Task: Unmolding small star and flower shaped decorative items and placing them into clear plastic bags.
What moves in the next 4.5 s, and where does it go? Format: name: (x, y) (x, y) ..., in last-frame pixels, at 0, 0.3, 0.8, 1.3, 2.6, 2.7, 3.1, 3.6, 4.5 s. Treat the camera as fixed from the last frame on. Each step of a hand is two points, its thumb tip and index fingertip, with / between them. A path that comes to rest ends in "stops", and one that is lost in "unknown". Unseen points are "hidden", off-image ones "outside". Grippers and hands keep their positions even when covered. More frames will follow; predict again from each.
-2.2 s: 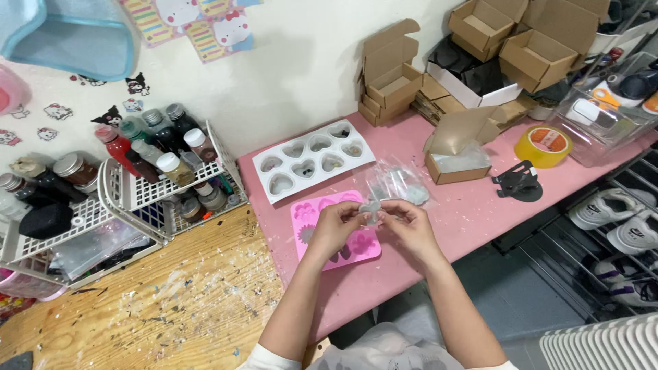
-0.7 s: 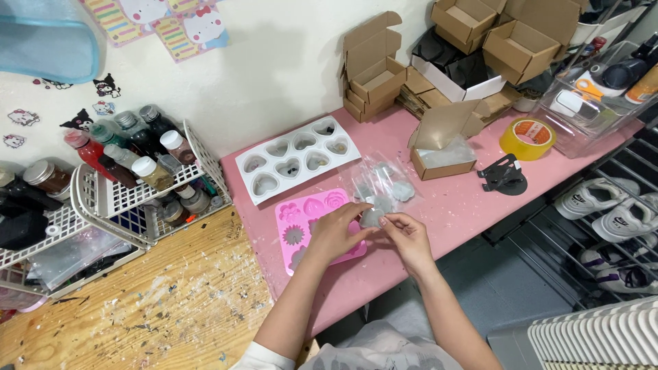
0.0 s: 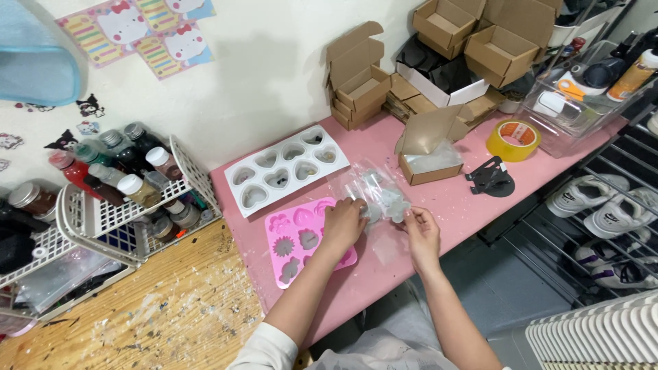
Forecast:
grey five-petal flower piece: (397, 212) (402, 210) (389, 229) (389, 230) (385, 234) (387, 230) (376, 231) (388, 249) (391, 202)
small clear plastic bag: (387, 236) (383, 229) (379, 233) (381, 233) (378, 229) (378, 229) (375, 229) (381, 237) (389, 211)
left hand: (366, 220)/(363, 207) (370, 213)/(368, 208) (367, 211)/(366, 205) (366, 219)/(361, 211) (361, 212)/(363, 206) (362, 213)/(363, 206) (361, 220)/(369, 211) (372, 238)/(372, 224) (378, 233)/(378, 227)
right hand: (408, 211)/(403, 209) (415, 212)/(410, 209) (399, 230)/(395, 222) (399, 229)/(394, 222) (394, 236)/(392, 229) (398, 236)/(396, 225) (383, 240)/(380, 229) (396, 257)/(393, 248) (406, 206)/(403, 193)

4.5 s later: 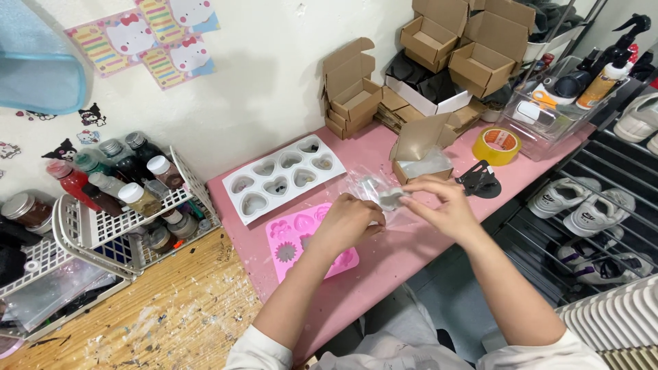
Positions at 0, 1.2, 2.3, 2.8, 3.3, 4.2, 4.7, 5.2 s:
grey five-petal flower piece: (392, 198) (381, 215) (389, 218) stops
small clear plastic bag: hidden hidden hidden (436, 162) (436, 161) (369, 218) (379, 219) (387, 222)
left hand: (378, 231)/(378, 226) (377, 207)/(378, 198) (376, 249)/(366, 218) (389, 251)/(384, 225) (387, 250)/(384, 224) (348, 198)/(368, 197) (366, 213)/(372, 210) (373, 224)/(378, 218)
right hand: (405, 202)/(402, 190) (399, 214)/(395, 208) (394, 211)/(396, 201) (442, 164)/(463, 149) (448, 162)/(455, 163) (381, 236)/(380, 231) (394, 228)/(400, 205) (406, 219)/(400, 211)

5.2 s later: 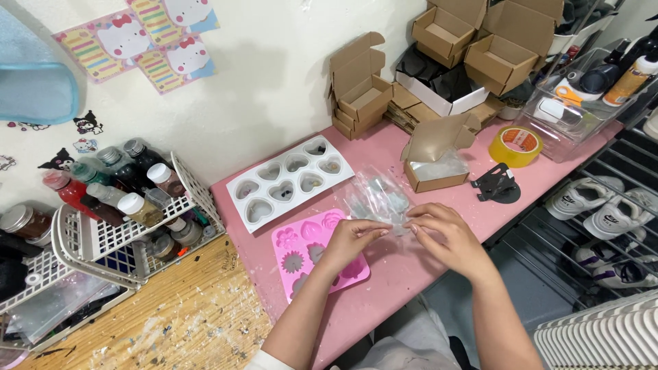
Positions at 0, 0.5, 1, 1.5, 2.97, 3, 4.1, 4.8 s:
small clear plastic bag: (397, 230) (395, 232) (393, 230) (391, 229) (379, 228) (379, 228) (380, 214) (389, 230)
left hand: (382, 233)/(388, 227) (385, 234)/(390, 223) (381, 240)/(384, 215) (388, 255)/(385, 206) (321, 228)/(281, 196) (317, 229)/(278, 199) (292, 249)/(266, 240) (289, 250)/(288, 250)
right hand: (418, 231)/(412, 223) (403, 241)/(397, 234) (411, 232)/(393, 230) (407, 245)/(383, 225) (365, 251)/(368, 249) (366, 249)/(369, 247) (392, 219)/(390, 210) (311, 254)/(299, 235)

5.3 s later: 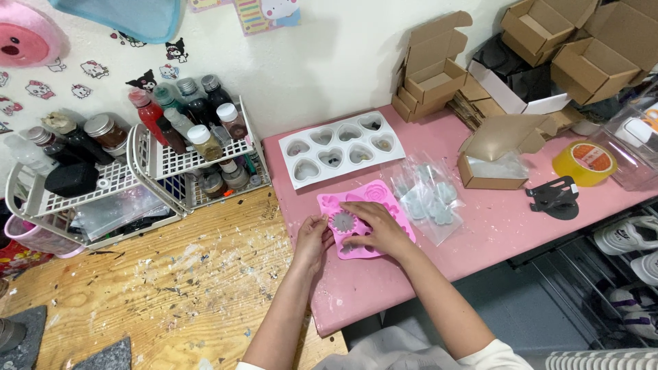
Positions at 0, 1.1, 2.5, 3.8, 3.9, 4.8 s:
grey spiky sunflower piece: (343, 221) (357, 229) (377, 206) (452, 212) (455, 212) (451, 224)
left hand: (325, 216)/(328, 218) (329, 218)/(339, 218) (337, 216)/(313, 193) (399, 209)/(395, 197) (400, 211)/(397, 197) (420, 202)/(418, 194)
right hand: (345, 245)/(342, 205) (364, 229)/(359, 221) (381, 203)/(379, 193) (442, 218)/(445, 212) (451, 216)/(456, 211) (449, 233)/(451, 223)

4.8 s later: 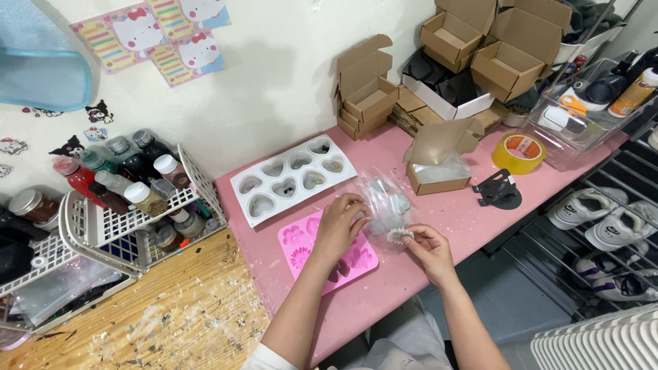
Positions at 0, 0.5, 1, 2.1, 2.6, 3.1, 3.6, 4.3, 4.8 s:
grey spiky sunflower piece: (400, 235) (398, 237) (398, 236) (390, 214) (392, 220) (394, 225) (388, 230) (411, 220) (409, 216)
small clear plastic bag: (389, 232) (388, 233) (390, 234) (398, 229) (393, 232) (391, 229) (389, 228) (407, 216) (404, 215)
left hand: (369, 219)/(365, 212) (369, 221)/(368, 216) (372, 225)/(371, 221) (384, 235)/(384, 227) (382, 235)/(383, 227) (383, 226)/(381, 217) (378, 219)/(376, 207) (404, 267)/(398, 236) (396, 261)/(392, 231)
right hand: (407, 241)/(407, 231) (406, 242)/(406, 231) (405, 242)/(405, 231) (399, 211)/(395, 200) (388, 219)/(386, 206) (394, 224)/(390, 200) (405, 229)/(400, 222) (424, 214)/(423, 209) (401, 227)/(409, 204)

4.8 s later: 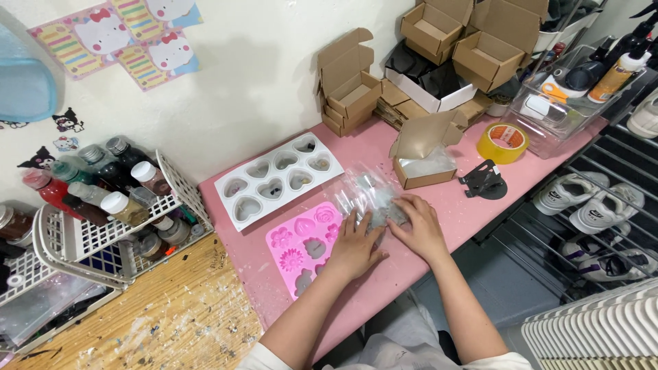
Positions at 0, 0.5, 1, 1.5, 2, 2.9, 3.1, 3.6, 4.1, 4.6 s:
small clear plastic bag: hidden hidden (440, 159) (436, 159) (379, 216) (383, 217) (395, 216) (393, 221) (389, 222) (391, 226)
left hand: (386, 256)/(381, 226) (374, 241)/(373, 215) (373, 246)/(370, 214) (384, 239)/(374, 209) (361, 213)/(363, 204) (373, 220)/(369, 206) (376, 224)/(374, 212) (383, 227)/(386, 215) (385, 242)/(383, 206) (377, 239)/(385, 216)
right hand: (390, 221)/(396, 198) (382, 212)/(389, 191) (444, 162)/(456, 147) (448, 164)/(451, 159) (386, 241)/(383, 233) (395, 232)/(402, 203) (410, 231)/(412, 213) (411, 225)/(400, 219) (409, 221)/(395, 215) (406, 211)/(397, 216)

